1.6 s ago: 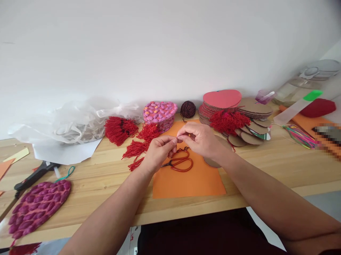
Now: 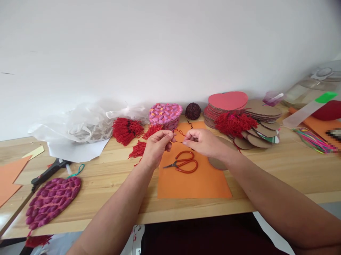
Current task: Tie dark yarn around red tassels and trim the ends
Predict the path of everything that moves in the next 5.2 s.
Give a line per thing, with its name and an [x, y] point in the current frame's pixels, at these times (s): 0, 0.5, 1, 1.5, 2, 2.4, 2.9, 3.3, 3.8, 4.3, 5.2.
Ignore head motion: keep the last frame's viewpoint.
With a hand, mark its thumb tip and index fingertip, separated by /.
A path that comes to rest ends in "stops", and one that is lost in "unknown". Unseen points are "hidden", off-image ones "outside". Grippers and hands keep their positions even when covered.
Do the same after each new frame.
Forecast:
dark yarn strand: [180, 133] [181, 134] [183, 144] [180, 136] [180, 139] [180, 139] [180, 137] [177, 135] [183, 143] [179, 135] [187, 142]
left hand: [175, 134]/[174, 136] [176, 135]/[174, 137] [179, 147]/[180, 150] [179, 139]/[179, 141] [182, 139]/[180, 142] [182, 139]/[181, 140] [182, 140]/[180, 142] [172, 137]/[172, 138] [178, 145]/[181, 149] [175, 137]/[176, 137] [186, 143]/[183, 143]
right hand: [184, 142]/[186, 144] [187, 144]/[188, 145] [189, 141]/[187, 146] [180, 139]/[180, 137] [180, 135]/[181, 138] [179, 134]/[181, 137] [180, 133]/[184, 136] [176, 140]/[182, 143] [182, 140]/[184, 143] [176, 145]/[183, 144] [181, 136]/[185, 137]

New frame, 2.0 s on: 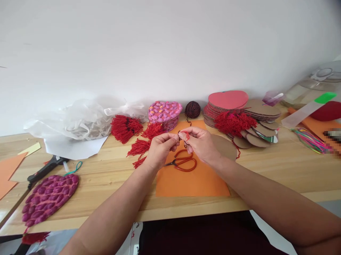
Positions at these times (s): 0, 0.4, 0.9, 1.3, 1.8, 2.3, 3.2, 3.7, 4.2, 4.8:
dark yarn strand: [179, 137] [180, 138] [180, 136] [176, 133] [182, 141] [179, 133] [186, 141] [179, 133] [182, 135] [178, 133]
left hand: [181, 137]/[180, 140] [182, 137]/[180, 138] [182, 138]/[179, 140] [171, 135]/[171, 136] [177, 143]/[180, 147] [174, 135]/[175, 135] [185, 142]/[183, 141] [177, 134]/[175, 134] [179, 138]/[180, 138] [173, 136]/[174, 135]
right hand: [179, 133]/[180, 136] [179, 133]/[180, 135] [180, 132]/[183, 135] [175, 138]/[181, 141] [182, 138]/[183, 141] [176, 144]/[182, 143] [181, 134]/[185, 135] [180, 138]/[181, 135] [181, 132]/[188, 136] [178, 133]/[184, 138]

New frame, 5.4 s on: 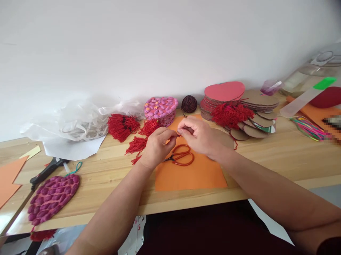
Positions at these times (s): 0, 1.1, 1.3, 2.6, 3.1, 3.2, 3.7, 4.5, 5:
dark yarn strand: [179, 134] [174, 129] [176, 130] [172, 131] [174, 133] [180, 135] [173, 127] [179, 134] [176, 129]
left hand: [173, 137]/[177, 139] [168, 130]/[168, 129] [168, 130]/[169, 129] [163, 128]/[165, 128] [170, 136]/[174, 136] [175, 138]/[178, 139] [166, 130]/[168, 129] [176, 133]/[174, 134] [172, 132]/[173, 131]
right hand: [180, 130]/[180, 134] [175, 127]/[180, 131] [182, 120]/[184, 127] [173, 130]/[178, 135] [174, 135]/[178, 137] [176, 129]/[182, 131] [170, 138]/[176, 139] [175, 132]/[179, 131] [174, 129]/[180, 131]

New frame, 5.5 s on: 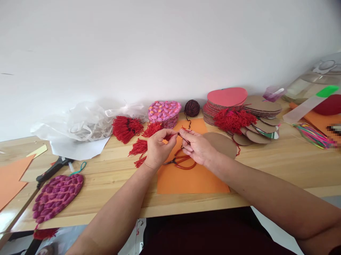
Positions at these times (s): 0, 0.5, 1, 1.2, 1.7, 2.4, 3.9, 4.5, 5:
left hand: [175, 136]/[176, 135] [169, 135]/[172, 134] [179, 138]/[177, 137] [172, 133]/[173, 132] [170, 132]/[172, 132] [174, 136]/[176, 134] [178, 134]/[173, 135] [175, 134]/[170, 134] [174, 133]/[169, 133]
right hand: [178, 130]/[183, 134] [174, 141]/[177, 144] [177, 138]/[182, 138] [174, 143]/[178, 143] [178, 137]/[180, 132] [178, 131]/[181, 134] [177, 131]/[181, 133] [171, 141]/[176, 139] [174, 139]/[178, 140]

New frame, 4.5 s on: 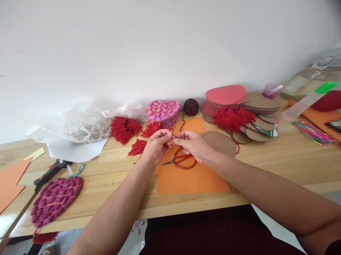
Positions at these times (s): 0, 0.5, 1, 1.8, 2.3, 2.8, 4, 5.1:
orange-handled scissors: [181, 159] [181, 159] [181, 159] [181, 159] [181, 159] [181, 159] [181, 159] [184, 143]
red tassel: [137, 161] [137, 162] [138, 162] [140, 162] [140, 162] [140, 163] [140, 162] [154, 158]
left hand: [174, 134]/[169, 134] [173, 133]/[168, 133] [174, 132]/[170, 135] [177, 134]/[171, 134] [175, 132]/[170, 135] [175, 133]/[171, 135] [176, 137]/[175, 137] [157, 125]/[154, 128]
right hand: [171, 141]/[176, 139] [174, 139]/[178, 139] [173, 137]/[176, 139] [175, 137]/[179, 138] [175, 137]/[174, 136] [176, 135]/[177, 138] [175, 133]/[179, 137] [178, 158]/[180, 155]

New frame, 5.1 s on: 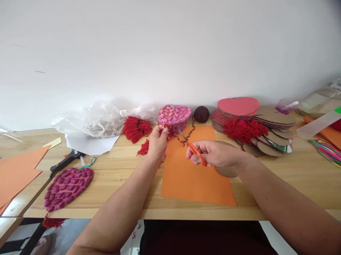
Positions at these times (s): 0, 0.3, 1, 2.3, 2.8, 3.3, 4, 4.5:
orange-handled scissors: [194, 149] [189, 151] [192, 145] [192, 169] stops
red tassel: [162, 160] [147, 160] [148, 161] stops
dark yarn strand: [181, 140] [178, 136] [181, 136] [199, 135] [191, 135] [194, 132] [194, 133] [200, 136]
left hand: [168, 128]/[165, 131] [170, 131]/[170, 132] [176, 135]/[176, 135] [180, 136]/[179, 137] [186, 141]/[187, 143] [184, 143]/[185, 145] [186, 145]/[186, 146] [188, 146]/[187, 147]
right hand: [188, 162]/[189, 160] [187, 139]/[184, 160] [193, 131]/[190, 153] [194, 137]/[193, 135] [190, 139]/[191, 142] [192, 138]/[192, 125] [194, 132]/[196, 136] [190, 138]/[192, 137]

